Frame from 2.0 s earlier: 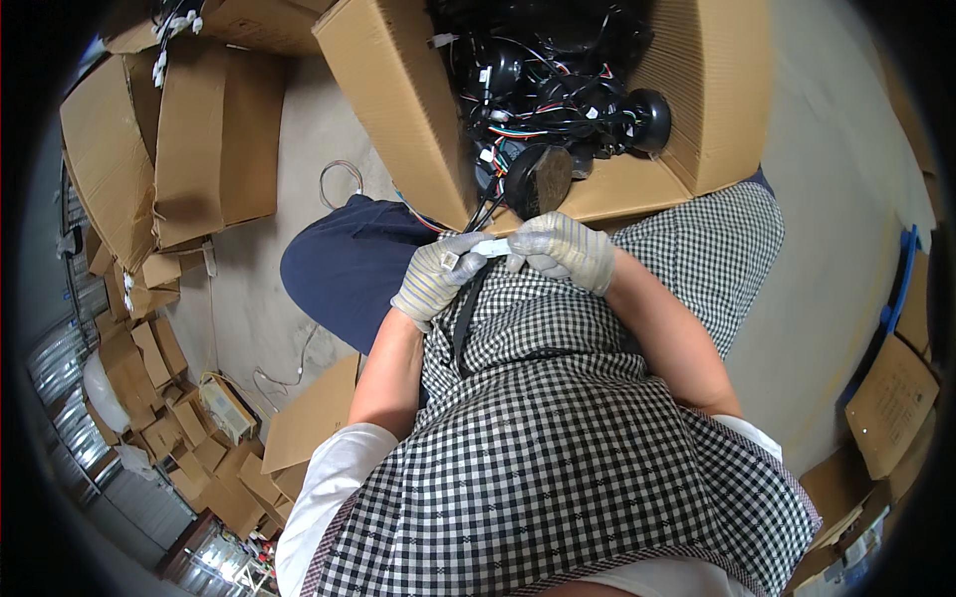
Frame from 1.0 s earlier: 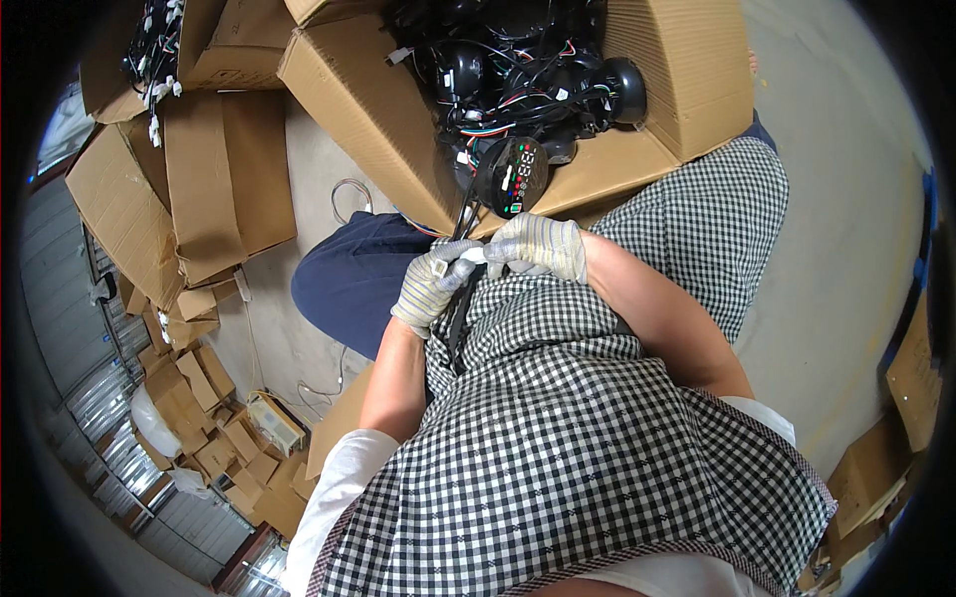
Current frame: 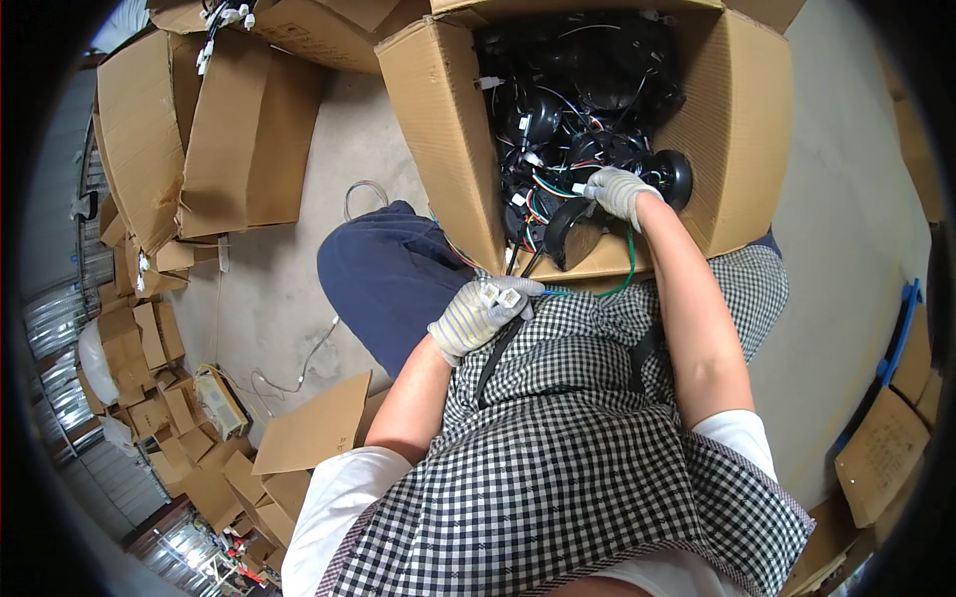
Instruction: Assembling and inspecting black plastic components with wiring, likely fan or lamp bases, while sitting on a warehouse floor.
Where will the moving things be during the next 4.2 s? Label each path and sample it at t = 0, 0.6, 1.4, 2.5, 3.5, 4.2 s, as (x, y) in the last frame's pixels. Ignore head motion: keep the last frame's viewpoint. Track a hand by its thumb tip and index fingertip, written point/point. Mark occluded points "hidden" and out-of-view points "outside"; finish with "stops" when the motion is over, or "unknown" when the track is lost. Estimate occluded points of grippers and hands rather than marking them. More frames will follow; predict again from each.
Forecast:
white test connector with green wires: (584, 190) (557, 287) (553, 288) (604, 123) (526, 317) (532, 300)
bunch of cables with white connectors: (505, 298) (487, 239) (517, 295) (525, 291) (484, 267) (490, 260)
round black gauge with wires: (572, 234) (563, 230) (552, 232) (554, 229) (546, 218) (543, 225)
round black gauge with wires: (669, 179) (637, 227) (604, 239) (606, 243) (599, 223) (595, 226)
left hand: (529, 301)/(539, 292) (510, 250)/(525, 236) (539, 300)/(544, 295) (543, 311)/(551, 303) (510, 243)/(532, 246) (516, 237)/(528, 242)
right hand: (584, 192)/(592, 196) (569, 294)/(567, 287) (571, 291)/(575, 291) (616, 136)/(618, 134) (563, 267)/(567, 265) (558, 299)/(551, 332)

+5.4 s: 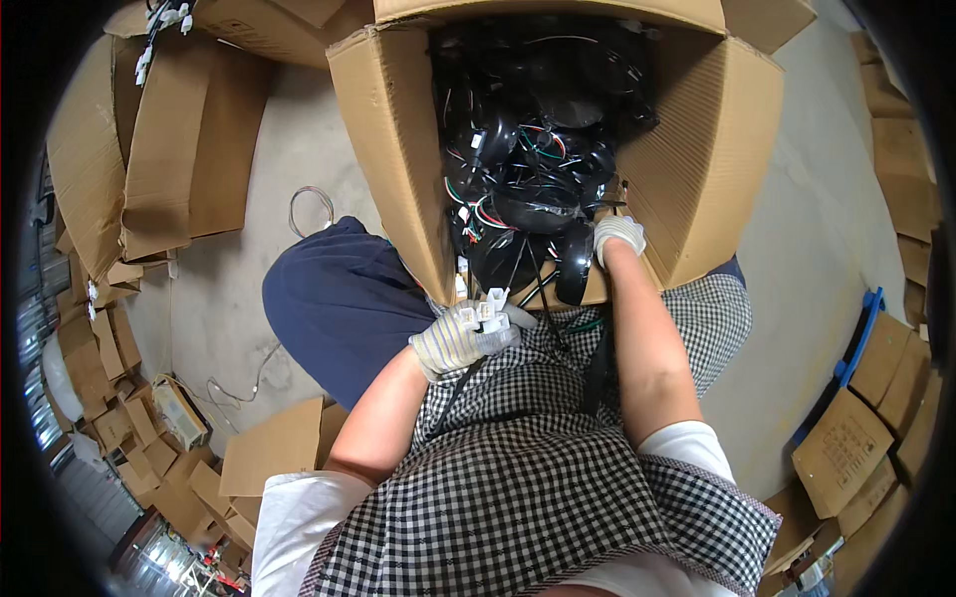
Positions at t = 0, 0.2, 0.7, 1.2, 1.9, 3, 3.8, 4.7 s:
white test connector with green wires: (602, 227) (602, 233) (485, 344) (533, 339) (521, 358) (565, 97) (493, 318) (519, 282)
bunch of cables with white connectors: (487, 310) (486, 307) (469, 329) (474, 314) (482, 349) (461, 290) (429, 245) (461, 274)
round black gauge with wires: (574, 261) (576, 262) (576, 261) (576, 267) (573, 272) (577, 256) (611, 254) (603, 265)
round black gauge with wires: (535, 204) (538, 203) (576, 190) (569, 203) (554, 199) (567, 192) (563, 167) (577, 188)
round black gauge with wires: hidden hidden (505, 202) (505, 202) (505, 202) (505, 202) (532, 220) (534, 245)
left hand: (516, 340)/(527, 323) (523, 330)/(532, 316) (500, 318)/(514, 282) (512, 331)/(526, 319) (506, 366)/(515, 348) (495, 299)/(515, 288) (459, 239)/(476, 240) (504, 289)/(514, 278)
right hand: (602, 223)/(613, 222) (600, 229)/(611, 232) (507, 353)/(507, 347) (546, 348)/(540, 354) (535, 370)/(527, 381) (570, 107)/(578, 106) (564, 287)/(558, 275) (545, 296)/(545, 288)

